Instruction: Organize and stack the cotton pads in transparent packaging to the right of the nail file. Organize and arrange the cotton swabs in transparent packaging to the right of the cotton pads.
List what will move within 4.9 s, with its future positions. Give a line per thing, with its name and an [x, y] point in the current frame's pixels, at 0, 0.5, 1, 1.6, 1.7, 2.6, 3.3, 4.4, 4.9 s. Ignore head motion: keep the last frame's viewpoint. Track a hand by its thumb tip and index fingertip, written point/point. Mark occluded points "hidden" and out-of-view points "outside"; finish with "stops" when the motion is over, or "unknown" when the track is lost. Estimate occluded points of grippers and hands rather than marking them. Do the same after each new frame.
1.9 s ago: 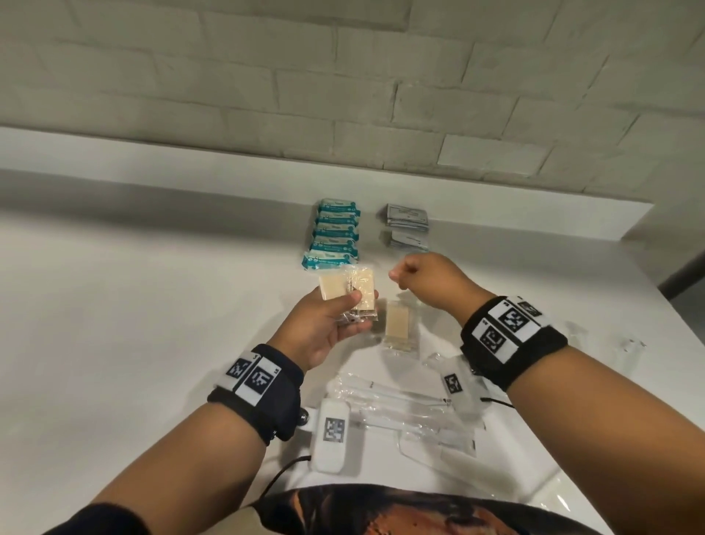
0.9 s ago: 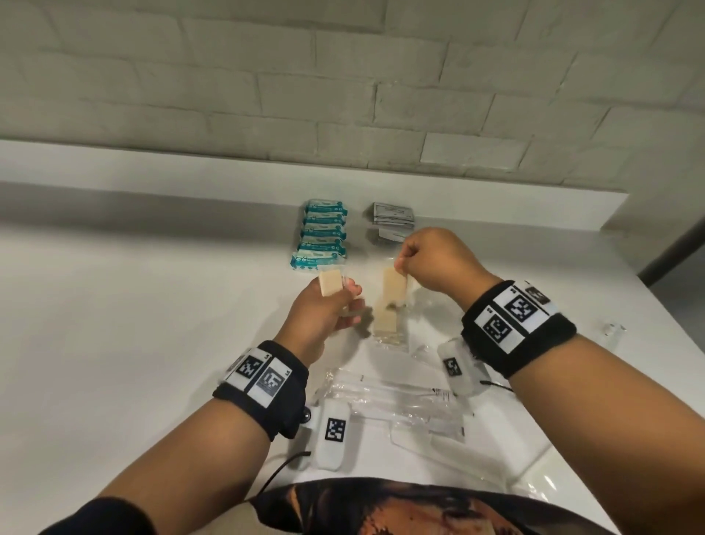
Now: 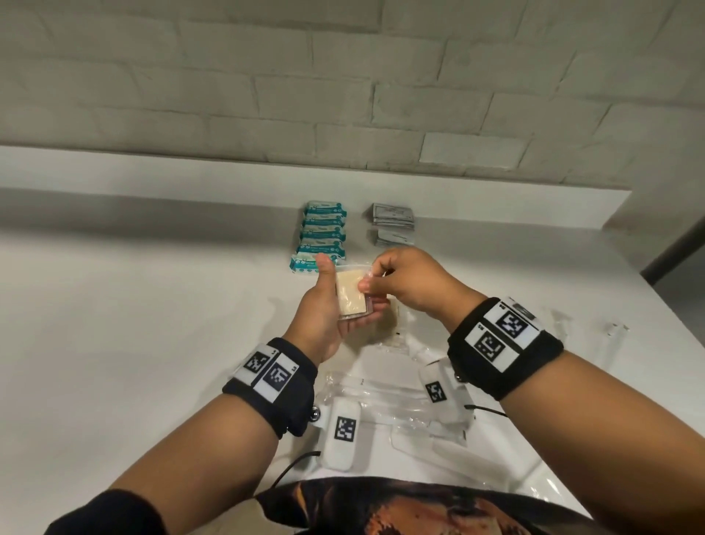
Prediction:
beige cotton pad packet: [390, 327] [390, 327] [390, 327] [387, 305] [382, 288] [387, 310] [398, 269] stops
beige cotton pad packet: [389, 314] [389, 314] [389, 314] [385, 301] [382, 282] [386, 306] [396, 264] stops
beige cotton pad packet: [351, 292] [376, 288] [386, 315] [383, 297] [382, 278] [385, 302] [394, 261] stops
long cotton swab in clear wrapper: hidden hidden hidden hidden hidden hidden hidden [408, 391] [410, 362]
left hand: [326, 253]/[374, 274] [376, 297]/[375, 284] [381, 306]/[379, 319] [371, 313]/[376, 305] [366, 297]/[352, 266] [389, 320]/[380, 275] [393, 270]/[395, 271] [396, 330]/[384, 328] [379, 387]/[375, 377]
right hand: [357, 286]/[369, 287] [379, 272]/[386, 272] [386, 285]/[402, 286] [391, 315]/[397, 309] [395, 294]/[397, 279] [393, 317]/[394, 301] [403, 261]/[407, 268] [441, 302]/[446, 312] [400, 428]/[397, 400]

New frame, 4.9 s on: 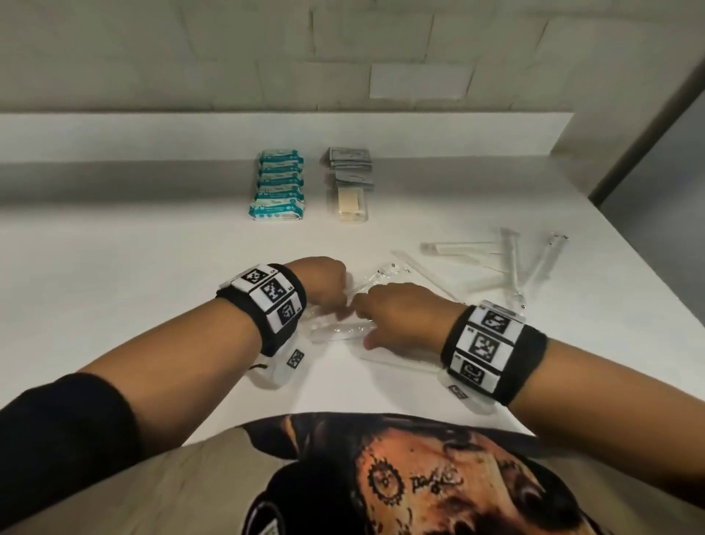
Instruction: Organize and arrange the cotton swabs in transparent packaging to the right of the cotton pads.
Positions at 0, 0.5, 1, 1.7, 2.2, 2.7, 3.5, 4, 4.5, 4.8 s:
long cotton swab in clear wrapper: [369, 282] [404, 235] [473, 284] [499, 213] [490, 247] [425, 176] [420, 171] [442, 170] [413, 173] [407, 169]
long cotton swab in clear wrapper: hidden hidden hidden hidden [539, 190] [479, 193] [464, 185] [461, 169] [434, 166] [421, 165]
long cotton swab in clear wrapper: hidden hidden hidden hidden [527, 198] [505, 188] [470, 173] stops
long cotton swab in clear wrapper: hidden hidden hidden hidden [536, 195] [521, 188] [497, 177] stops
long cotton swab in clear wrapper: hidden hidden hidden hidden [555, 194] [542, 185] [524, 171] stops
left hand: [342, 308]/[339, 302] [390, 267]/[375, 264] [449, 294]/[440, 285] [494, 241]/[470, 234] [496, 273]/[473, 273] [441, 211]/[419, 184] [413, 201]/[399, 200] [450, 205]/[438, 195] [423, 220]/[421, 190] [420, 220]/[415, 194]
right hand: [363, 338]/[359, 317] [480, 268]/[501, 268] [500, 290]/[526, 309] [563, 263]/[546, 232] [549, 231]/[548, 223] [488, 188]/[478, 186] [488, 210]/[487, 216] [468, 207]/[456, 197] [444, 209]/[436, 208] [424, 210]/[415, 200]

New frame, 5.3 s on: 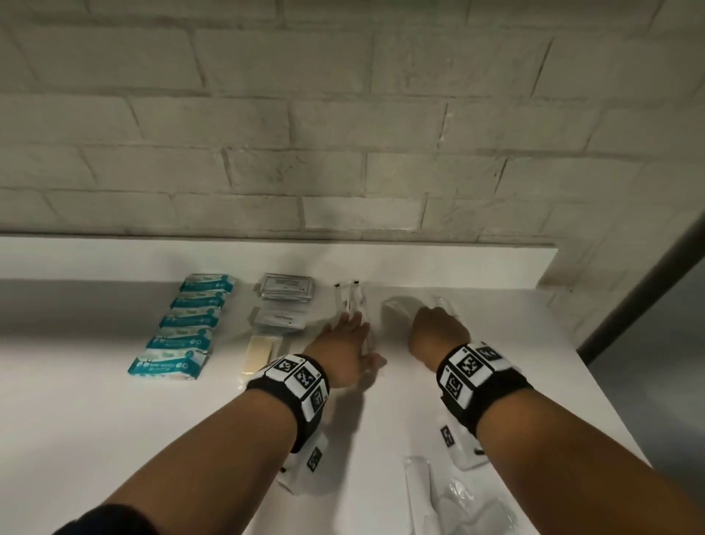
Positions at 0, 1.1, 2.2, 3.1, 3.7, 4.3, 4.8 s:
long cotton swab in clear wrapper: [405, 311] [367, 304] stops
long cotton swab in clear wrapper: hidden [441, 305] [390, 312] [398, 325] [392, 310] [383, 312] [383, 312]
long cotton swab in clear wrapper: hidden hidden hidden hidden hidden [432, 344] [426, 317]
left hand: [380, 355]/[367, 319] [384, 352]/[386, 318] [389, 361]/[390, 327] [388, 361]/[387, 328] [388, 360]/[386, 327] [420, 376]/[412, 342] [408, 367]/[406, 327]
right hand: [422, 333]/[421, 323] [423, 327]/[423, 319] [391, 353]/[397, 334] [389, 336]/[405, 328] [388, 337]/[395, 320] [455, 339]/[440, 334] [445, 344]/[438, 328]

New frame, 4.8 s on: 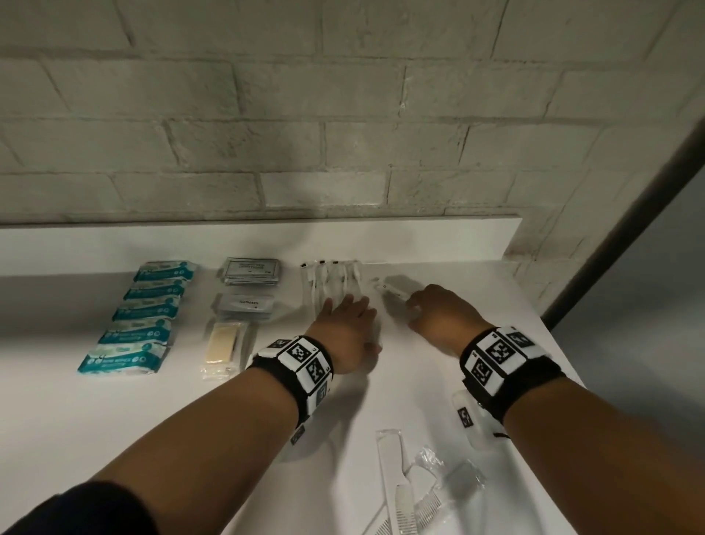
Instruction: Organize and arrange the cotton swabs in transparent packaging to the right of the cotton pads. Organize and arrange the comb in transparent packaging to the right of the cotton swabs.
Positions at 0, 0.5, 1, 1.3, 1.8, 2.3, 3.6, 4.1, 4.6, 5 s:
long cotton swab in clear wrapper: [394, 292] [407, 312] [375, 305] [371, 294] stops
white comb in clear wrapper: hidden hidden hidden hidden hidden outside outside [359, 463] [387, 450] [443, 389]
white comb in clear wrapper: [423, 507] [423, 507] [423, 507] [423, 507] [423, 507] [423, 507] [423, 507] [372, 453] [401, 417] [489, 391]
white comb in clear wrapper: [397, 484] [397, 484] [397, 484] [397, 484] [397, 484] [403, 527] outside outside [490, 472] [481, 438]
white comb in clear wrapper: hidden hidden hidden hidden hidden outside outside outside [494, 473] [476, 455]
left hand: [378, 343]/[375, 304] [376, 342]/[374, 305] [372, 345]/[374, 306] [347, 316]/[319, 282] [354, 332]/[354, 302] [371, 507]/[368, 469] outside [340, 530]/[325, 456] [424, 463]/[391, 435] [485, 388]/[450, 380]
right hand: [415, 318]/[407, 303] [410, 301]/[416, 288] [380, 306]/[378, 298] [378, 311]/[379, 296] [394, 316]/[398, 305] [453, 488]/[450, 459] outside outside [483, 457]/[493, 427] [491, 394]/[506, 391]

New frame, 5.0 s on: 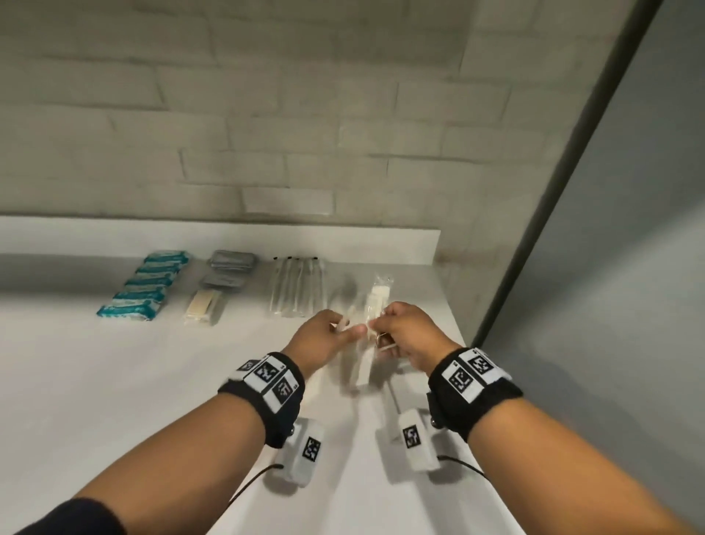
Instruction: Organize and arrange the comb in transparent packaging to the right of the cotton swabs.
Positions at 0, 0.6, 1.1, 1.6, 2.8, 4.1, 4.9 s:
white comb in clear wrapper: [344, 329] [335, 320] [349, 256] [347, 273] [354, 263] stops
white comb in clear wrapper: [372, 329] [400, 334] [394, 276] [373, 283] [360, 270] stops
white comb in clear wrapper: [377, 373] [382, 355] [382, 355] [382, 355] [361, 318] [385, 289] [380, 260]
white comb in clear wrapper: [394, 403] [394, 403] [394, 403] [394, 403] [394, 403] [394, 403] [406, 380]
left hand: [365, 322]/[350, 324] [338, 314]/[334, 310] [354, 287]/[344, 273] [348, 313]/[346, 296] [349, 309]/[347, 294] [368, 309]/[362, 297] [367, 310]/[362, 296]
right hand: [370, 327]/[377, 323] [393, 319]/[396, 324] [391, 280]/[397, 276] [387, 312]/[377, 289] [369, 333]/[368, 320] [388, 314]/[388, 302] [394, 336]/[383, 330]

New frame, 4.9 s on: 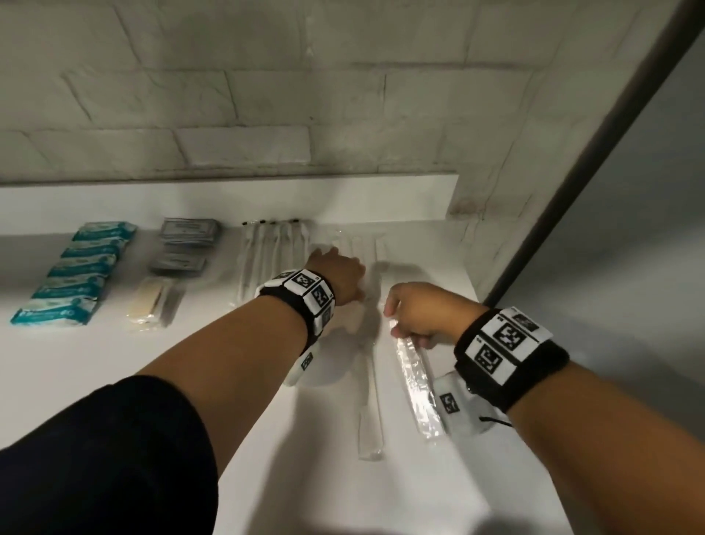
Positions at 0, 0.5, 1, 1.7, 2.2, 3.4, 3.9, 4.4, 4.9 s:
white comb in clear wrapper: [415, 381] [404, 312] [436, 285] [414, 262] [427, 245] stops
white comb in clear wrapper: [369, 406] [369, 406] [369, 406] [369, 406] [394, 345] [455, 261] [455, 260] [433, 260] [404, 264]
left hand: [364, 292]/[357, 271] [365, 292]/[359, 269] [390, 287]/[385, 276] [389, 286]/[384, 274] [393, 290]/[385, 271] [424, 291]/[415, 271] [402, 270]/[402, 255] [397, 287]/[389, 271] [355, 278]/[357, 260]
right hand: [399, 330]/[386, 323] [411, 325]/[414, 304] [442, 288]/[425, 263] [427, 264]/[420, 251] [398, 358]/[401, 341] [444, 289]/[432, 264] [447, 279]/[435, 249] [420, 286]/[414, 272] [396, 287]/[382, 271]

